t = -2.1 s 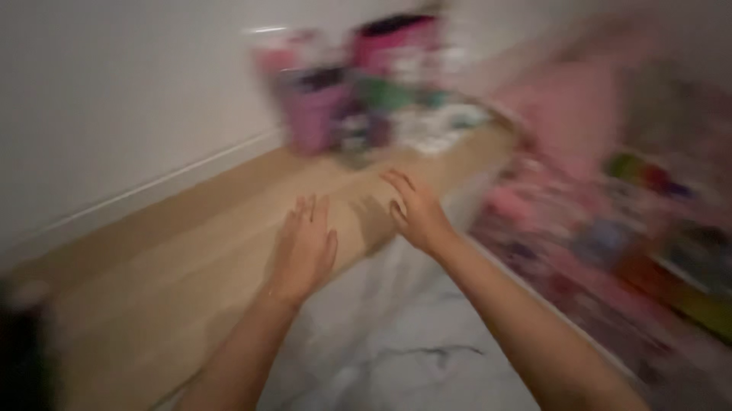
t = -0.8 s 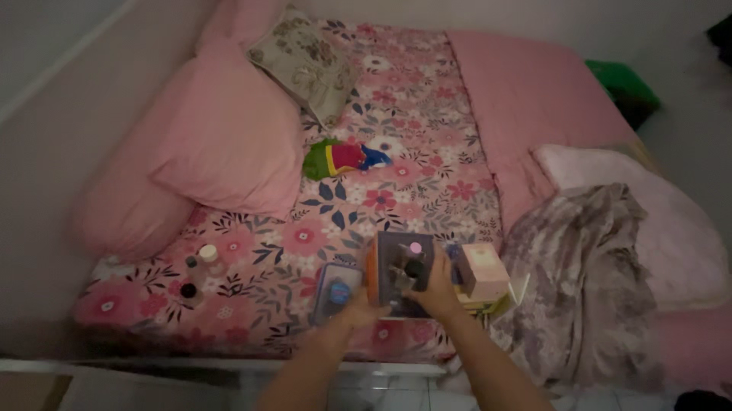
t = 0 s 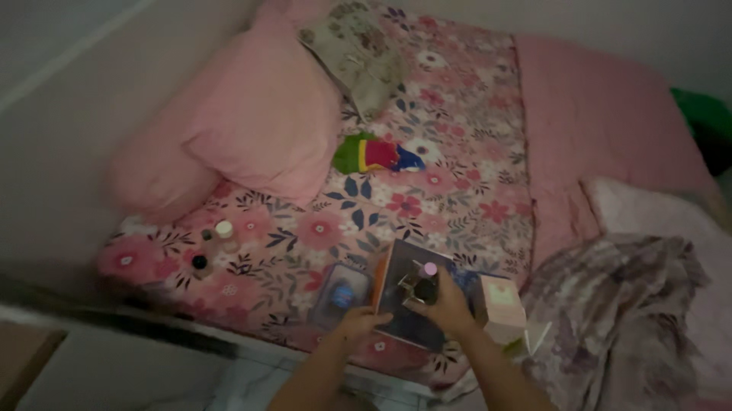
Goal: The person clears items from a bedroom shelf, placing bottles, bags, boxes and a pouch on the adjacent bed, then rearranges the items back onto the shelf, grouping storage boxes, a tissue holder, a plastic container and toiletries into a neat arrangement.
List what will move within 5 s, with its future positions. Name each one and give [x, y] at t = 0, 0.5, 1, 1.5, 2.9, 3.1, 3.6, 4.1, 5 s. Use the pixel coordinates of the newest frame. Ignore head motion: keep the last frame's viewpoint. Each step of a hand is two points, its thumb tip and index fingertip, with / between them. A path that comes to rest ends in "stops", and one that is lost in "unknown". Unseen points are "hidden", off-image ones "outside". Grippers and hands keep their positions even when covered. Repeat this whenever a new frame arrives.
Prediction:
dark hardcover book with orange emblem: [412, 297] [337, 279] outside outside hidden hidden hidden hidden hidden
small amber bottle with pink cap: [426, 275] [364, 234] outside outside outside stops
clear perfume bottle with wide black cap: [419, 293] [362, 257] outside outside outside stops
left hand: [388, 315]/[389, 316] [316, 304]/[319, 296] outside outside outside outside unknown
right hand: [408, 302]/[425, 267] [362, 260]/[359, 212] [102, 394]/[33, 338] outside outside outside unknown

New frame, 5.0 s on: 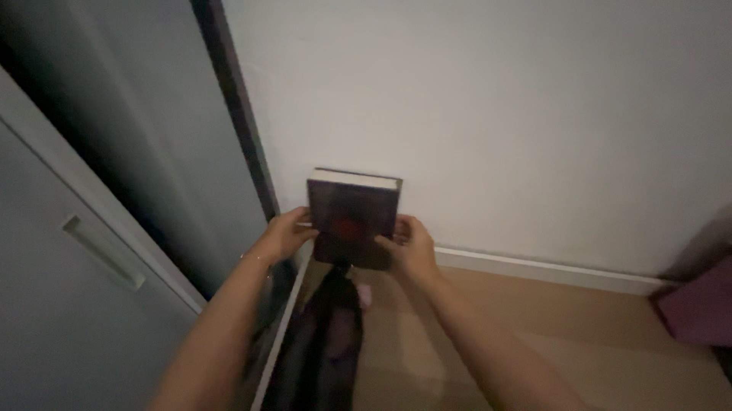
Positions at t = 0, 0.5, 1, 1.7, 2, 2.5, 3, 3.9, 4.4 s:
dark hardcover book with orange emblem: [352, 220] [306, 212] [387, 246] stops
clear organizer with pens and scissors: outside outside outside outside outside outside [630, 335] [592, 326] [610, 327]
left hand: [315, 232]/[316, 213] [275, 230]/[259, 227] [331, 186]/[322, 167] [616, 396]/[603, 350] [625, 381]/[594, 301] [629, 382]/[614, 301] [556, 359]/[543, 281] [593, 410]/[545, 360] [552, 347]/[530, 323]
right hand: [378, 238]/[394, 221] [346, 239]/[362, 217] [541, 325]/[555, 293] outside/[700, 389] outside/[690, 405] outside/[671, 402] outside/[664, 388] [662, 344]/[653, 316] [644, 311]/[634, 284]

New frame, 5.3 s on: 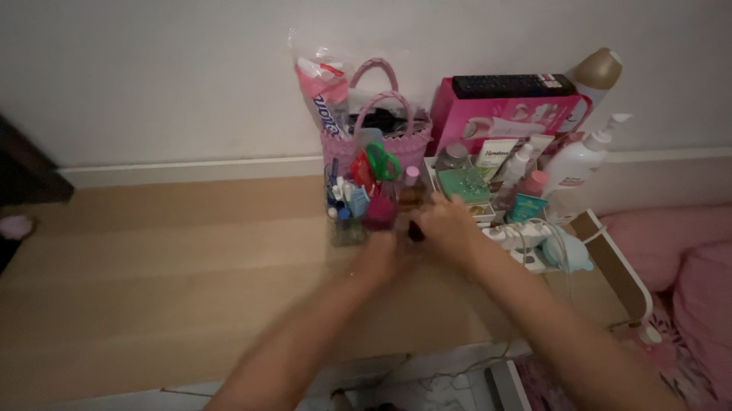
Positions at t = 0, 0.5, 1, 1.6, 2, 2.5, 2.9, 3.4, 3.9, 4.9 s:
clear perfume bottle with wide black cap: [415, 236] [418, 214] [412, 206] [429, 195] stops
left hand: [421, 256]/[413, 240] [401, 260]/[398, 241] [424, 224]/[414, 196] [421, 272]/[427, 233] outside/[607, 399] outside outside outside outside outside
right hand: [420, 241]/[416, 221] [428, 199]/[422, 195] [421, 196]/[420, 185] [426, 207]/[429, 165] outside outside outside outside outside outside

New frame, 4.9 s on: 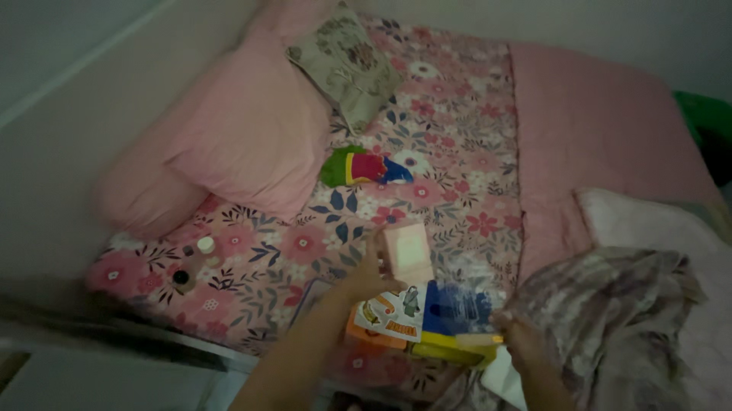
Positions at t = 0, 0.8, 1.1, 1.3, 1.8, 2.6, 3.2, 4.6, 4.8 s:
small pink box: [407, 252] outside outside outside outside outside outside outside outside
clear acrylic wedding plaque with wooden base: [471, 312] [49, 283] outside outside outside outside outside outside outside
left hand: [406, 287]/[381, 224] outside outside outside outside outside outside outside outside
right hand: [495, 315]/[493, 315] [144, 234]/[137, 223] outside outside outside outside outside outside outside

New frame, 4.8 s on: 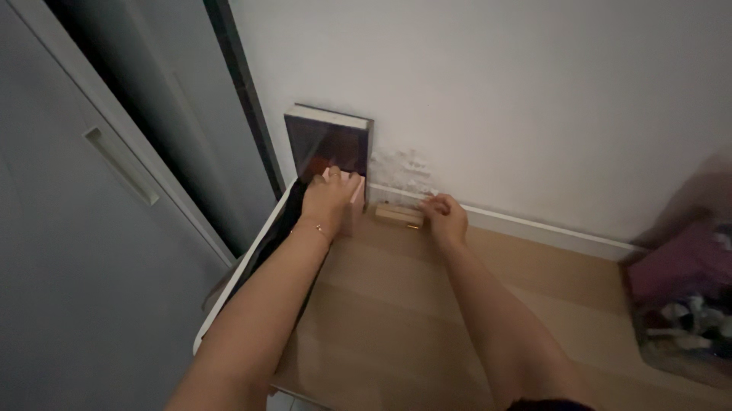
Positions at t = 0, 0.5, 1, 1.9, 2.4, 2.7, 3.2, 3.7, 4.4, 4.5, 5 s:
small pink box: [352, 201] [308, 190] stops
pink bottle with white cap: hidden hidden hidden outside outside outside outside outside outside outside [691, 355]
slim clear bottle with gray cap: hidden hidden hidden hidden outside outside outside outside outside outside [602, 299]
small bottle with round black cap: outside outside outside outside outside outside outside outside outside outside [683, 408]
left hand: [339, 197]/[348, 178] [405, 202]/[409, 173] outside outside outside outside outside outside outside outside [600, 322]/[586, 288]
right hand: [421, 203]/[429, 201] [446, 221]/[465, 205] outside outside outside outside outside outside outside outside [634, 335]/[676, 295]

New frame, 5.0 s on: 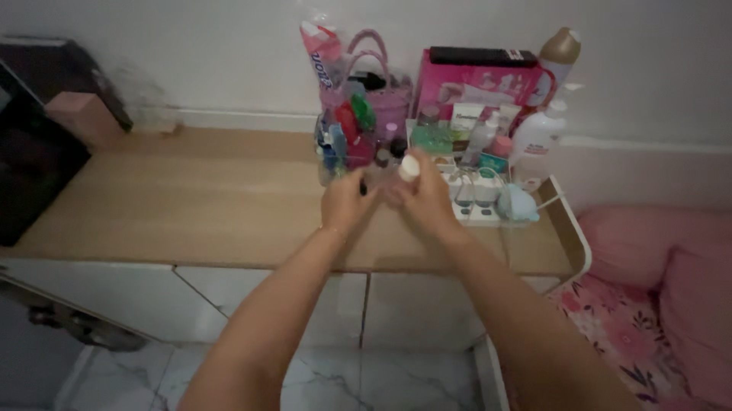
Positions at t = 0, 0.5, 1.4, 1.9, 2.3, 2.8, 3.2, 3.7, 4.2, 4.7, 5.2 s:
pink bottle with white cap: [404, 179] [402, 209] [405, 214] [405, 214] [405, 214] [405, 214] [404, 210] [398, 193] [397, 182] [392, 167] [392, 167]
slim clear bottle with gray cap: [379, 174] [376, 192] [386, 192] [387, 184] [390, 177] [386, 176] [384, 165] [384, 165] [384, 165] [384, 165] hidden
small bottle with round black cap: [363, 190] [364, 210] [375, 213] [373, 218] [369, 221] [370, 214] [377, 203] [373, 201] [378, 201] [375, 201] [361, 185]
left hand: [380, 189]/[369, 170] [381, 208]/[365, 200] [391, 207]/[375, 203] [391, 223]/[372, 190] [377, 237]/[364, 199] [378, 228]/[365, 200] [387, 215]/[364, 187] [380, 208]/[362, 193] [384, 209]/[368, 197] [381, 214]/[362, 192] [476, 213]/[483, 176]
right hand: [396, 188]/[409, 154] [397, 224]/[403, 191] [387, 192]/[392, 180] [393, 172]/[393, 152] [402, 164]/[397, 155] [389, 170]/[393, 150] [407, 220]/[401, 190] [411, 201]/[406, 182] [404, 192]/[400, 173] [404, 176]/[396, 150] [506, 202]/[511, 172]

